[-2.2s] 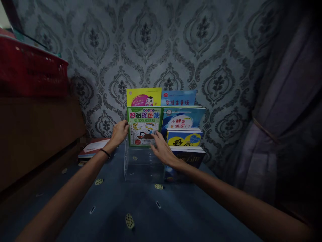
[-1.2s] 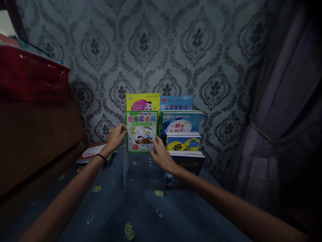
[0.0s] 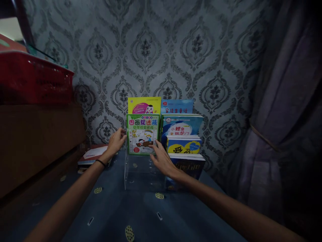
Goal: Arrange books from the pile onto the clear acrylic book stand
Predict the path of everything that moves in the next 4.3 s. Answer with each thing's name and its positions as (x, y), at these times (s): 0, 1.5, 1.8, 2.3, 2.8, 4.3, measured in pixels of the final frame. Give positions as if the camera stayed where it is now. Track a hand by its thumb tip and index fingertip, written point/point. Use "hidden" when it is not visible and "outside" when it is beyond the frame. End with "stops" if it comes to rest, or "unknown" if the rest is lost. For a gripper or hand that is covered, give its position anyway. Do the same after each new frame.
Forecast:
left hand: (125, 136)/(125, 134) (106, 157)/(105, 152) (104, 160)/(103, 156) (116, 146)/(116, 143) (129, 129)/(129, 129) (127, 129)/(127, 129)
right hand: (151, 154)/(147, 146) (138, 189)/(131, 183) (138, 181)/(132, 178) (144, 197)/(139, 197) (150, 154)/(148, 144) (149, 153)/(147, 142)

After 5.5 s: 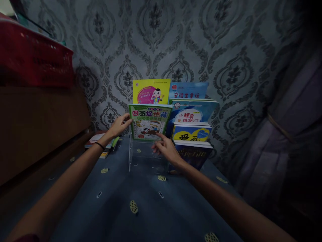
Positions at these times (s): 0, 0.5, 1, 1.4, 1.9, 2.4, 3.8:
orange-bordered picture puzzle book: (97, 138) (97, 138) (101, 138) (101, 138) (99, 143) (100, 165) (141, 226)
left hand: (133, 120)/(133, 122) (132, 123)/(132, 124) (110, 146)/(106, 142) (111, 146)/(106, 142) (102, 151)/(105, 147) (105, 180)/(111, 173) (118, 207)/(115, 209)
right hand: (154, 142)/(153, 132) (151, 150)/(150, 140) (142, 184)/(140, 177) (143, 185)/(139, 181) (142, 186)/(139, 183) (143, 189)/(138, 185) (132, 216)/(127, 201)

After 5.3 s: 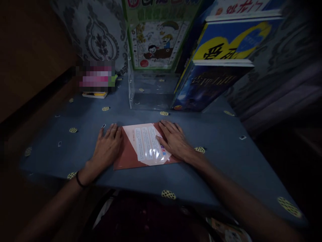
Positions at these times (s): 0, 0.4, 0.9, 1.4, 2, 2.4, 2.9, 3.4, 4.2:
orange-bordered picture puzzle book: (146, 144) (146, 144) (146, 144) (146, 144) (144, 144) (144, 145) (144, 144) (145, 138) (126, 124)
left hand: (120, 137)/(122, 129) (143, 167)/(146, 154) (131, 166)/(136, 151) (130, 165)/(134, 150) (132, 167)/(146, 153) (133, 168)/(148, 153) (135, 163)/(146, 151) (124, 155)/(135, 152) (101, 130)/(108, 131)
right hand: (157, 135)/(158, 124) (157, 135)/(157, 123) (154, 140)/(152, 128) (154, 158)/(150, 138) (158, 154)/(155, 135) (158, 155)/(155, 136) (159, 155)/(155, 140) (178, 152)/(167, 133) (144, 128)/(141, 123)

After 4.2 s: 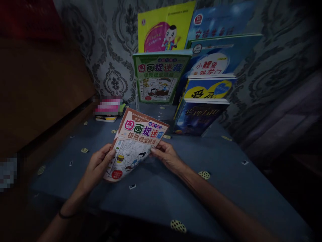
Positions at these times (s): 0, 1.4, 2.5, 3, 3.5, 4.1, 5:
orange-bordered picture puzzle book: (135, 146) (132, 158) (131, 166) stops
left hand: (117, 149)/(121, 151) (120, 156)/(119, 154) (122, 138)/(121, 140) (123, 140)/(122, 141) (123, 139)/(122, 141) (122, 141)/(123, 136) (129, 143)/(134, 140)
right hand: (150, 150)/(147, 145) (143, 164)/(142, 163) (130, 156)/(126, 149) (125, 155)/(127, 141) (143, 154)/(142, 144) (145, 155)/(145, 144) (152, 149)/(147, 142)

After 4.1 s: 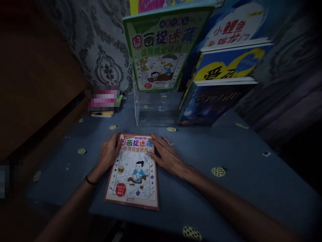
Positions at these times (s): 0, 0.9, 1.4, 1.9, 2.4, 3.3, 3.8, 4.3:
left hand: (121, 139)/(121, 133) (129, 141)/(135, 136) (144, 142)/(152, 138) (142, 149)/(153, 145) (137, 174)/(157, 172) (119, 143)/(125, 138) stops
right hand: (148, 153)/(147, 140) (155, 146)/(149, 138) (158, 146)/(152, 134) (158, 146)/(152, 134) (157, 147)/(150, 138) (140, 152)/(132, 148) (111, 209)/(101, 200) (143, 155)/(138, 145)

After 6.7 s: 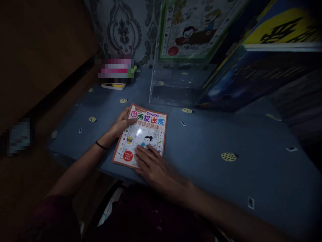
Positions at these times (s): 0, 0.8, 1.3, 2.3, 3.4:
left hand: (140, 120)/(136, 111) (141, 120)/(137, 112) (143, 118)/(144, 108) (144, 118)/(146, 112) (162, 144)/(159, 133)
right hand: (136, 170)/(132, 156) (140, 177)/(131, 168) (133, 183)/(125, 163) (168, 121)/(159, 116) (176, 113)/(166, 111)

